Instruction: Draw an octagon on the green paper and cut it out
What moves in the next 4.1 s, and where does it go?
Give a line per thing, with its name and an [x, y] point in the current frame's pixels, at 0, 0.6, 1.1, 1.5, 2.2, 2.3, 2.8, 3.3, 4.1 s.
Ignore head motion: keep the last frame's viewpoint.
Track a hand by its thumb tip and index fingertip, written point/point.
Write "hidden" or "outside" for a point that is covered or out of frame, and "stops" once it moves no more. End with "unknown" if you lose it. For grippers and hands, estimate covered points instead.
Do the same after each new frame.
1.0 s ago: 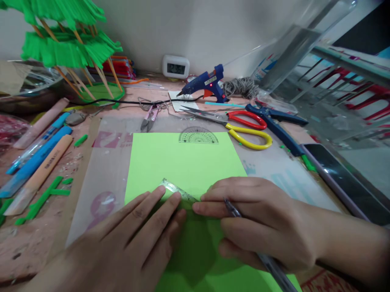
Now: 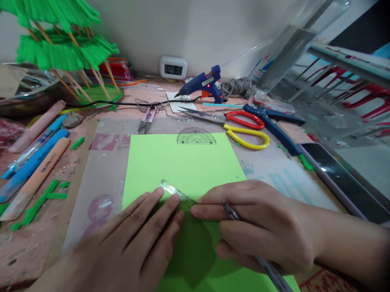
translucent purple pen: [256, 251] [256, 250] [254, 253] [254, 257] [256, 258] [254, 258] [257, 262] [255, 258] [254, 255]
left hand: [160, 249]/[180, 218] [163, 245]/[180, 218] [169, 244]/[180, 218] [169, 246]/[181, 216] [166, 247]/[180, 219] [165, 247]/[179, 218] [164, 249]/[180, 217] [160, 250]/[179, 217] [159, 246]/[178, 216]
right hand: [215, 250]/[227, 239] [215, 254]/[229, 244] [210, 244]/[203, 229] [210, 242]/[200, 226] [210, 251]/[198, 225] [210, 252]/[197, 228] [214, 249]/[198, 228] [211, 250]/[211, 237] [211, 250]/[217, 243]

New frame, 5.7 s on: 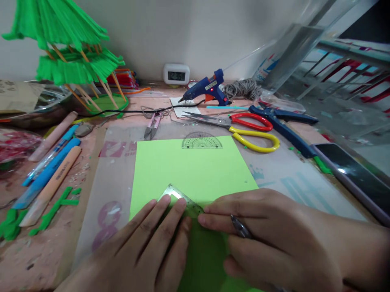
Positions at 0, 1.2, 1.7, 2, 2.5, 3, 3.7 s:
translucent purple pen: [251, 242] [261, 264] [265, 269] [266, 270] [265, 266] stops
right hand: [218, 253]/[222, 247] [218, 250]/[222, 252] [218, 260]/[226, 250] [219, 255]/[223, 252] [217, 256]/[216, 244] [217, 250]/[216, 244] [219, 261]/[228, 250]

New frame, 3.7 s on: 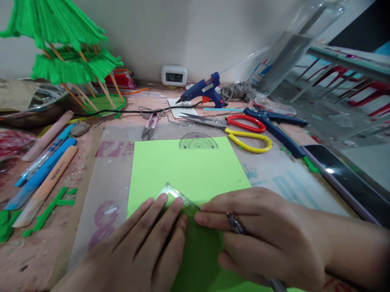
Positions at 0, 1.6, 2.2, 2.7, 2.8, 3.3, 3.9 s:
translucent purple pen: [257, 257] hidden [248, 250] [256, 261] [258, 263] [267, 276] [266, 278]
left hand: [169, 249]/[183, 222] [176, 240]/[184, 215] [167, 238]/[182, 218] [166, 247]/[184, 219] [165, 247]/[184, 219] [162, 262]/[184, 220] [159, 265]/[185, 222]
right hand: [214, 255]/[223, 245] [271, 280]/[244, 268] [211, 268]/[230, 257] [215, 259]/[233, 252] [215, 254]/[234, 251] [215, 262]/[230, 259] [219, 261]/[232, 261]

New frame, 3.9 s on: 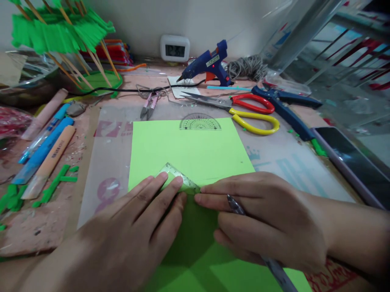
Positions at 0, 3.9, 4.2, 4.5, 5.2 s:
translucent purple pen: [261, 247] hidden hidden [241, 213] [253, 234]
left hand: [160, 234]/[184, 198] [174, 203]/[180, 197] [172, 202]/[179, 195] [175, 211]/[182, 195] [167, 223]/[187, 196]

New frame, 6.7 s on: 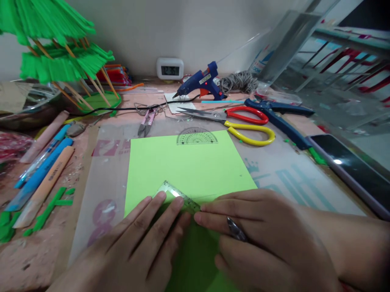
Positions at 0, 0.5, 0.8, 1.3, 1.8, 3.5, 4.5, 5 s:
translucent purple pen: [244, 241] [263, 269] [263, 268] [263, 269] [263, 269] [262, 267] [258, 258] [258, 259]
left hand: [162, 249]/[184, 219] [154, 255]/[185, 217] [151, 255]/[185, 218] [153, 255]/[186, 216] [151, 255]/[185, 216] [159, 258]/[186, 217] [180, 239]/[203, 206] [170, 252]/[185, 215]
right hand: [211, 241]/[223, 248] [214, 253]/[232, 258] [213, 248]/[233, 254] [214, 250]/[230, 255] [214, 246]/[233, 253] [213, 248]/[231, 249] [214, 243]/[228, 247] [214, 241]/[229, 248]

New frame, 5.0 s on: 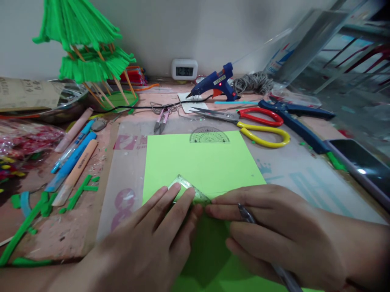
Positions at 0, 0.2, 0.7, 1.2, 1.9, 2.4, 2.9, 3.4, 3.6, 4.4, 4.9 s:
translucent purple pen: [269, 252] [270, 252] [269, 253] [270, 254] [271, 255] [271, 258] [271, 260] [271, 260] [272, 260] [273, 262] [274, 264]
left hand: [183, 239]/[197, 209] [183, 240]/[196, 209] [183, 241]/[197, 208] [182, 240]/[195, 209] [183, 241]/[199, 210] [172, 243]/[198, 214] [171, 242]/[197, 213] [167, 243]/[197, 214] [167, 242]/[198, 212] [166, 240]/[199, 210] [165, 243]/[197, 212]
right hand: [226, 233]/[239, 242] [225, 235]/[239, 242] [226, 234]/[239, 244] [225, 234]/[240, 241] [227, 233]/[243, 245] [227, 235]/[245, 248] [226, 246]/[244, 249] [225, 239]/[244, 245] [224, 238]/[245, 246] [229, 239]/[248, 246] [228, 241]/[246, 245]

